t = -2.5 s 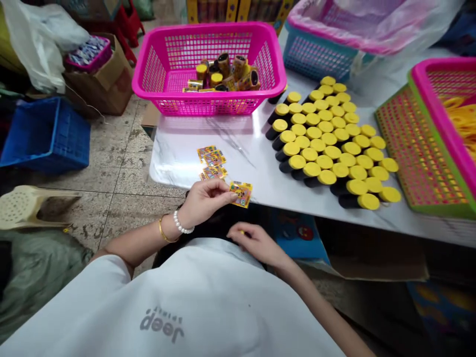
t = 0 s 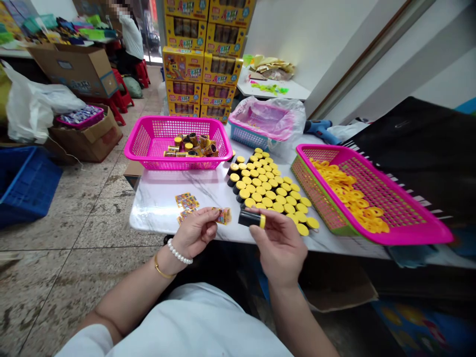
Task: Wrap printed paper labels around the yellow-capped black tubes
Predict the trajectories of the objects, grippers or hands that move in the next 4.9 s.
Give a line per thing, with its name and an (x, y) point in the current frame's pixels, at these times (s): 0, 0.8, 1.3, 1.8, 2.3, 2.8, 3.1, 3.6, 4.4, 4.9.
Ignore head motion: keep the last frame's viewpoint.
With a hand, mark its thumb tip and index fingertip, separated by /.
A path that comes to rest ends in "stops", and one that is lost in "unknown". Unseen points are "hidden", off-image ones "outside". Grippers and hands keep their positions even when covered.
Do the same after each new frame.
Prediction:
yellow-capped black tube: (252, 219) (245, 217) (230, 220) (215, 211) (209, 217) (211, 186) hidden hidden hidden hidden
printed yellow label sleeve: (224, 215) (233, 213) (225, 218) (210, 208) (208, 217) (207, 184) hidden hidden hidden hidden
printed yellow label sleeve: hidden hidden hidden hidden hidden hidden hidden (190, 206) (229, 214) (232, 217)
left hand: (223, 211)/(220, 215) (223, 208)/(223, 209) (233, 225)/(230, 217) (220, 212)/(217, 210) (211, 202)/(207, 217) (216, 179)/(203, 187) (194, 162)/(186, 154) (192, 197)/(191, 201) (227, 213)/(223, 212) (224, 211)/(219, 214)
right hand: (250, 222)/(257, 210) (238, 222)/(248, 214) (235, 229)/(235, 214) (220, 220)/(221, 208) (214, 220)/(214, 213) (235, 217)/(233, 212) (248, 229)/(246, 227) (226, 226)/(221, 226) (229, 217)/(228, 221) (236, 213)/(230, 225)

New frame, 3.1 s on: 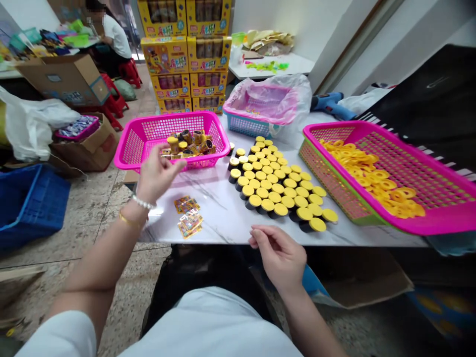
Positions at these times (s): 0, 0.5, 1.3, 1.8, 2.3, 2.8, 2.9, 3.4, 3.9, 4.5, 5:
yellow-capped black tube: (280, 211) (280, 211) (280, 211) (280, 211) (280, 211) (280, 211) (280, 211) (282, 212) (280, 222) (263, 222) (259, 224)
printed yellow label sleeve: hidden (189, 213) (231, 221) (236, 222) (229, 219) (224, 217) (226, 219) (236, 227) (239, 220) (242, 218) (247, 220)
left hand: (187, 166)/(178, 158) (190, 203)/(190, 207) (228, 220)/(225, 217) (225, 218)/(220, 221) (228, 224)/(224, 225) (225, 221)/(222, 221) (225, 221)/(222, 222) (237, 225)/(230, 232) (240, 216)/(233, 220) (243, 215)/(238, 218) (244, 216)/(241, 223)
right hand: (254, 234)/(252, 231) (229, 234)/(224, 234) (231, 224)/(230, 228) (239, 218)/(234, 230) (231, 221)/(231, 232) (227, 225)/(231, 212) (227, 226)/(231, 212) (277, 217)/(282, 209) (277, 224)/(288, 214) (262, 220)/(268, 218) (251, 228)/(263, 220)

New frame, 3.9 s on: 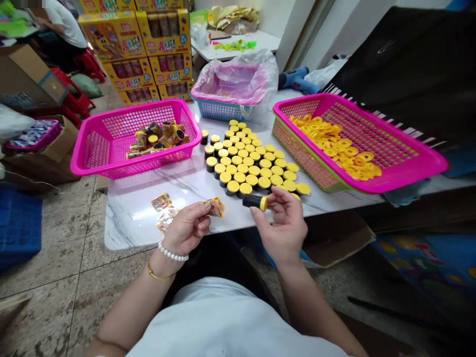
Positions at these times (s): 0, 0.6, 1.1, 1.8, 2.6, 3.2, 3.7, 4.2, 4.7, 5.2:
yellow-capped black tube: (255, 202) (237, 205) (234, 208) (217, 216) (204, 215) (191, 209) hidden hidden hidden hidden
printed yellow label sleeve: (216, 207) (218, 205) (223, 206) (212, 214) (203, 214) (190, 207) hidden hidden hidden hidden
printed yellow label sleeve: hidden hidden hidden hidden hidden hidden hidden (171, 209) (217, 217) (215, 221)
left hand: (214, 204)/(210, 209) (218, 202)/(215, 206) (218, 203)/(219, 210) (224, 221)/(219, 210) (207, 200)/(195, 217) (199, 198)/(191, 214) (160, 174)/(152, 171) (174, 209)/(173, 215) (195, 220)/(197, 229) (199, 217)/(200, 223)
right hand: (253, 204)/(262, 193) (236, 203)/(243, 200) (228, 213)/(238, 204) (228, 224)/(224, 214) (205, 219)/(209, 209) (202, 212)/(197, 210) (242, 201)/(244, 190) (221, 220)/(217, 215) (215, 209)/(214, 222) (215, 216)/(213, 229)

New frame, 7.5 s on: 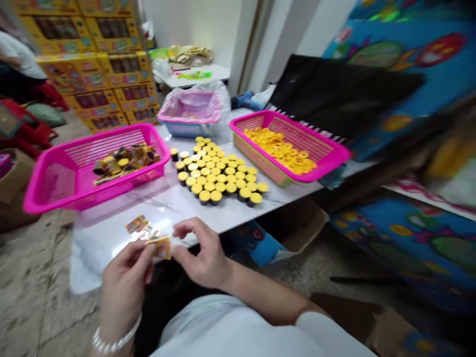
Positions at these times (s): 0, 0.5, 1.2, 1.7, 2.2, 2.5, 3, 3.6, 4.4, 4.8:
yellow-capped black tube: (216, 198) (216, 198) (216, 198) (213, 206) (195, 216) (196, 217) (184, 227) (181, 230) (179, 230) (179, 241)
printed yellow label sleeve: (160, 248) (171, 240) (184, 229) (178, 226) (178, 221) (181, 221) (175, 226) (176, 230) (174, 231) (176, 241)

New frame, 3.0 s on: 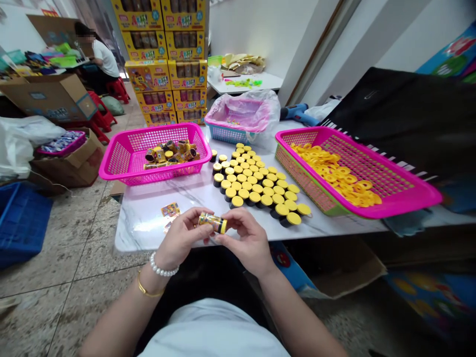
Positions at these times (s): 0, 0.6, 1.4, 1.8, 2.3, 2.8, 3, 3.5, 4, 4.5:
yellow-capped black tube: (217, 224) (213, 226) (209, 226) (209, 236) (197, 212) hidden hidden hidden hidden hidden
printed yellow label sleeve: (210, 221) (208, 225) (206, 225) (207, 235) (194, 210) hidden hidden hidden hidden hidden
printed yellow label sleeve: hidden hidden hidden hidden hidden (180, 226) (179, 225) (216, 228) stops
left hand: (216, 227)/(214, 216) (219, 229)/(214, 221) (212, 234)/(213, 222) (207, 222)/(207, 234) (200, 204)/(195, 215) (178, 220)/(176, 219) (175, 219)/(174, 225) (208, 232)/(205, 220) (203, 224)/(203, 227) (208, 233)/(208, 235)
right hand: (217, 237)/(224, 223) (217, 233)/(219, 223) (213, 232)/(216, 224) (213, 240)/(211, 227) (215, 225)/(213, 216) (236, 228)/(233, 224) (224, 230)/(220, 227) (211, 225)/(207, 222) (216, 222)/(216, 236) (214, 227)/(215, 238)

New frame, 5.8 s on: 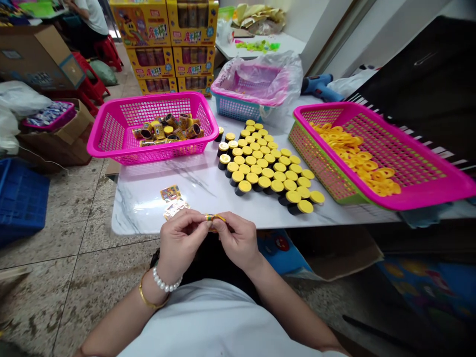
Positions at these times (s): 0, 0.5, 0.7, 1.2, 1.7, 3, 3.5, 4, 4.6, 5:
yellow-capped black tube: (244, 188) (241, 188) (247, 196) (232, 209) (232, 210) (235, 208) (224, 219) (220, 207) (212, 200) (208, 202)
printed yellow label sleeve: (216, 219) (216, 223) (212, 212) (215, 209) (217, 208) (220, 209) (218, 216) (215, 205) (208, 198) (207, 201)
left hand: (210, 221)/(210, 224) (217, 217)/(214, 221) (210, 211)/(203, 216) (216, 205)/(210, 208) (216, 203)/(211, 208) (219, 206)/(216, 215) (229, 220)/(226, 208) (226, 215)/(223, 204) (222, 200)/(213, 203) (218, 202)/(214, 198)
right hand: (213, 222)/(208, 226) (238, 189)/(245, 196) (250, 195)/(261, 186) (237, 210)/(238, 201) (241, 201)/(236, 205) (236, 207)/(242, 206) (231, 225)/(228, 212) (226, 219)/(227, 207) (215, 208)/(220, 200) (212, 210)/(215, 207)

